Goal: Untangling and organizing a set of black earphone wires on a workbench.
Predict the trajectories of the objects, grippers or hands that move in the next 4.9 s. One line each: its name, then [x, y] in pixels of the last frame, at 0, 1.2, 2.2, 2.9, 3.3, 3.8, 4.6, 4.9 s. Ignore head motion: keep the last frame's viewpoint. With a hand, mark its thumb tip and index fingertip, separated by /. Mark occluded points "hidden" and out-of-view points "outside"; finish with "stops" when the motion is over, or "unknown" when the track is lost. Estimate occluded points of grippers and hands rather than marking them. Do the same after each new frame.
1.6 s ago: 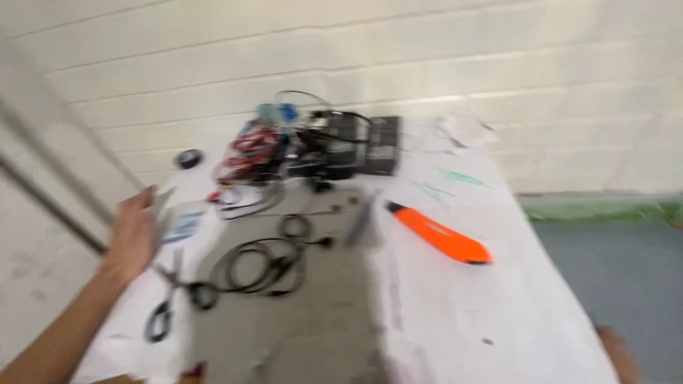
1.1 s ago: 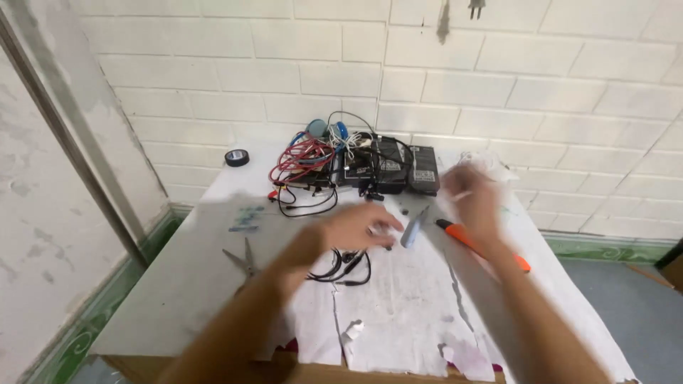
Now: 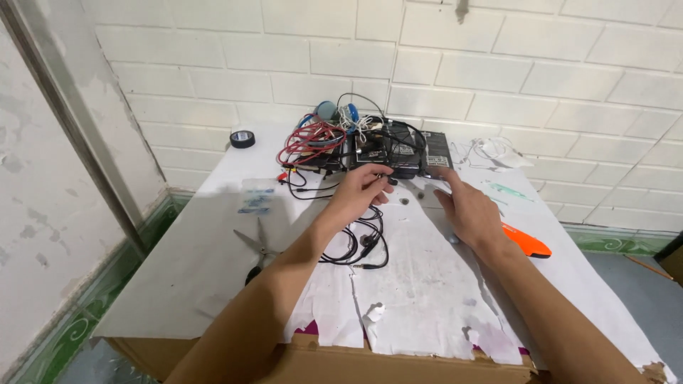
thin metal tweezers: [429, 175] [429, 198] [432, 212] [426, 218] [411, 213] [412, 214] [413, 217] [415, 223]
left hand: [385, 180]/[391, 171] [389, 201]/[396, 194] [395, 210]/[397, 200] [394, 213]/[401, 203] [396, 209]/[402, 199] [394, 209]/[401, 200] [399, 215]/[404, 205] [397, 217]/[402, 207]
right hand: [439, 194]/[437, 174] [424, 201]/[418, 189] [417, 216]/[418, 197] [422, 219]/[418, 209] [418, 220]/[411, 212] [419, 223]/[411, 212] [416, 224]/[410, 217] [412, 224]/[409, 219]

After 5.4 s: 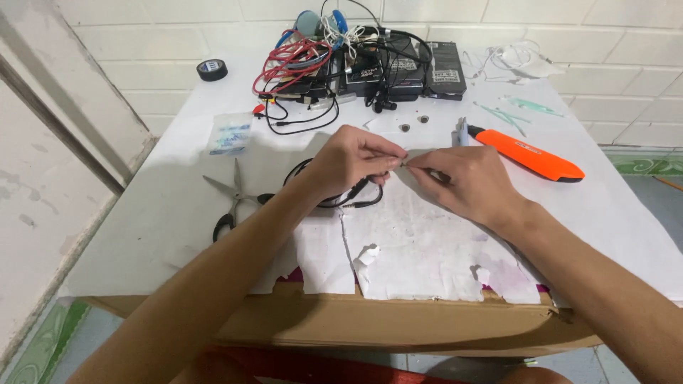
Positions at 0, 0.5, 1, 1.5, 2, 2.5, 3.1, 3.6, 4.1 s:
thin metal tweezers: [422, 170] [433, 182] [431, 179] [437, 173] [442, 177] [431, 184] [432, 156] [432, 179] [430, 188]
left hand: [396, 164]/[402, 152] [393, 159]/[398, 146] [392, 158]/[398, 148] [393, 155]/[398, 144] [392, 152]/[400, 143] [390, 151]/[400, 140] [390, 147]/[400, 136] stops
right hand: [415, 168]/[412, 166] [421, 187]/[424, 183] [420, 185]/[417, 178] [425, 179]/[421, 175] [426, 180]/[425, 179] [417, 190]/[415, 185] [427, 160]/[423, 143] [423, 182]/[421, 174] [420, 189]/[416, 184]

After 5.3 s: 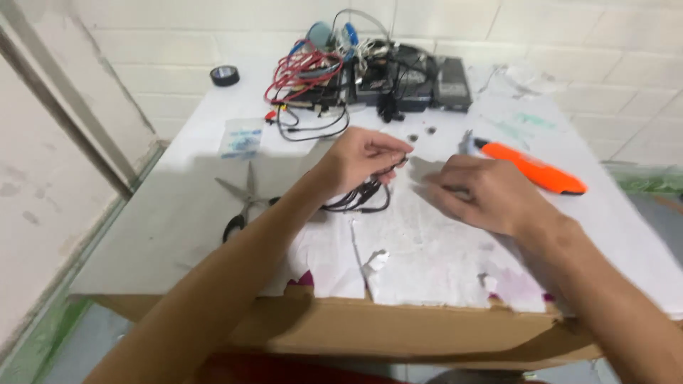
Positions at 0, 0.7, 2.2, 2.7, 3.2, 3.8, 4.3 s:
thin metal tweezers: [446, 189] [427, 176] [434, 162] [426, 160] [425, 159] [422, 166] [447, 185]
right hand: [431, 193]/[435, 189] [432, 178]/[424, 158] [433, 170]/[431, 150] [435, 174]/[426, 163] [436, 176]/[426, 164] [431, 173]/[424, 170] [439, 183]/[432, 180]

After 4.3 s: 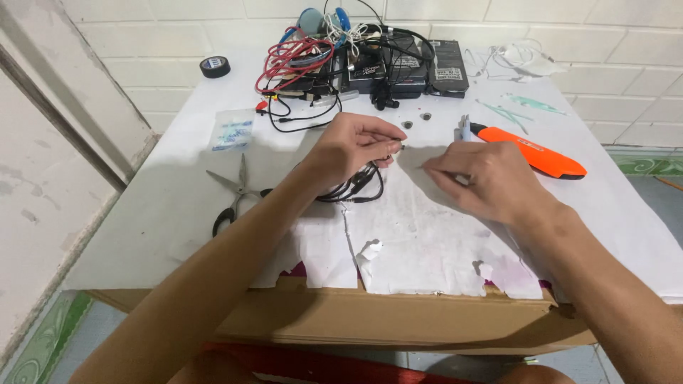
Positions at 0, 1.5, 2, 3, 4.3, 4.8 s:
thin metal tweezers: [443, 173] [454, 152] [425, 167] [434, 114] [408, 121] [403, 127]
left hand: [398, 147]/[403, 133] [399, 145]/[408, 133] [389, 133]/[406, 104] [388, 129]/[397, 112] [382, 113]/[406, 98] [386, 114]/[411, 98]
right hand: [435, 171]/[427, 169] [441, 151]/[436, 139] [426, 168]/[419, 156] [427, 119]/[432, 98] [420, 122]/[411, 117] [417, 129]/[407, 124]

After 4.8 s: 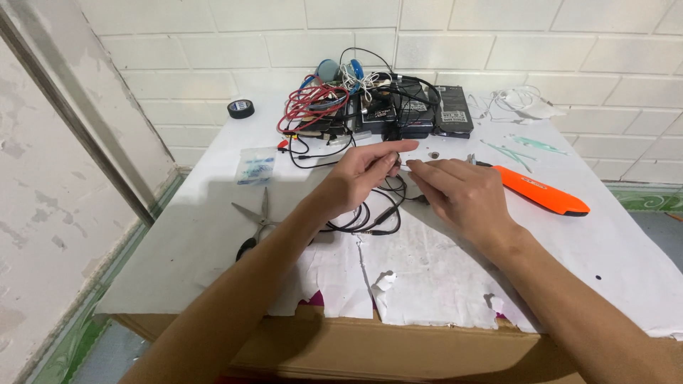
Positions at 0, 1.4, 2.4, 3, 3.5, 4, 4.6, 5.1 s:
thin metal tweezers: [409, 167] [405, 173] [406, 172] [402, 172] [402, 172] [403, 172] [422, 168] [480, 221]
left hand: [392, 156]/[416, 141] [389, 158]/[407, 164] [391, 161]/[406, 167] [391, 160]/[405, 164] [390, 160]/[405, 165] [391, 160]/[406, 165] [393, 162]/[406, 163] [392, 161]/[395, 147]
right hand: [421, 169]/[412, 165] [415, 176]/[406, 174] [419, 175]/[411, 181] [414, 177]/[406, 178] [417, 175]/[405, 177] [415, 177]/[409, 179] [431, 174]/[427, 172] [473, 231]/[462, 222]

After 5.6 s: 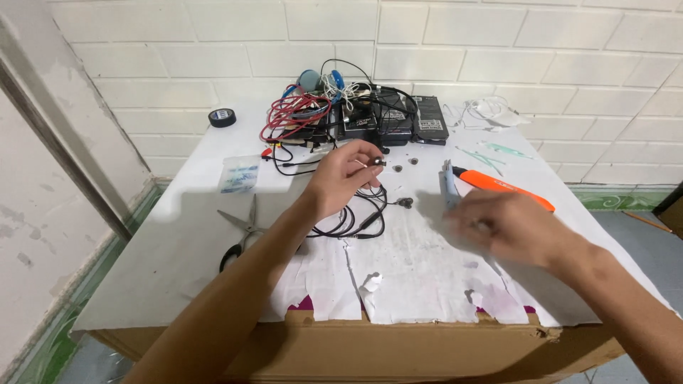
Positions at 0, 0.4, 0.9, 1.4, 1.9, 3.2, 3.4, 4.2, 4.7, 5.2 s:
thin metal tweezers: [470, 224] [442, 191] [408, 152] [391, 161] [385, 167] stops
left hand: [379, 173]/[381, 160] [382, 178]/[386, 164] [369, 163]/[377, 149] [368, 168]/[378, 149] [368, 167]/[378, 153] [356, 164]/[367, 149] [363, 169]/[371, 156] stops
right hand: [465, 235]/[448, 224] [469, 220]/[463, 220] [405, 160]/[406, 146] [396, 166]/[394, 162] [397, 173]/[389, 165] stops

